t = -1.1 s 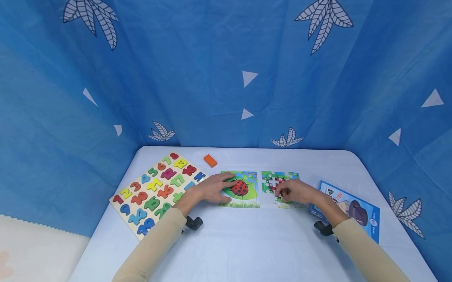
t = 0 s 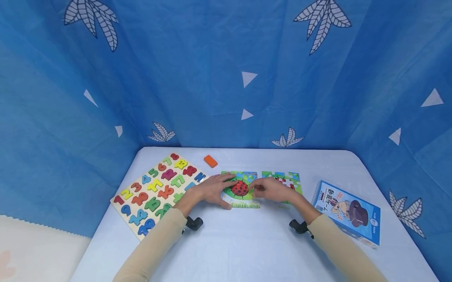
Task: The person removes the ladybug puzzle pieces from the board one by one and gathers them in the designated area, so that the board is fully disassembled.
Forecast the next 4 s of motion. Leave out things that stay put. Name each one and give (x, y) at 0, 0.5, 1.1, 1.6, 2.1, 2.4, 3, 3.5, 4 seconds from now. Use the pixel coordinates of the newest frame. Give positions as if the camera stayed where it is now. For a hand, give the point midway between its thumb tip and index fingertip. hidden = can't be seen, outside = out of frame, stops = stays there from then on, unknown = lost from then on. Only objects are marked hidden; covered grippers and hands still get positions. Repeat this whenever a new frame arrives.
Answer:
green and white corner puzzle piece: (227, 200) (227, 200) (227, 198) (228, 197) (228, 196) (235, 197) (260, 198) (268, 201) (268, 202)
right hand: (251, 195) (234, 197) (229, 196) (230, 194) (231, 193) (236, 190) (261, 191) (268, 195) (268, 195)

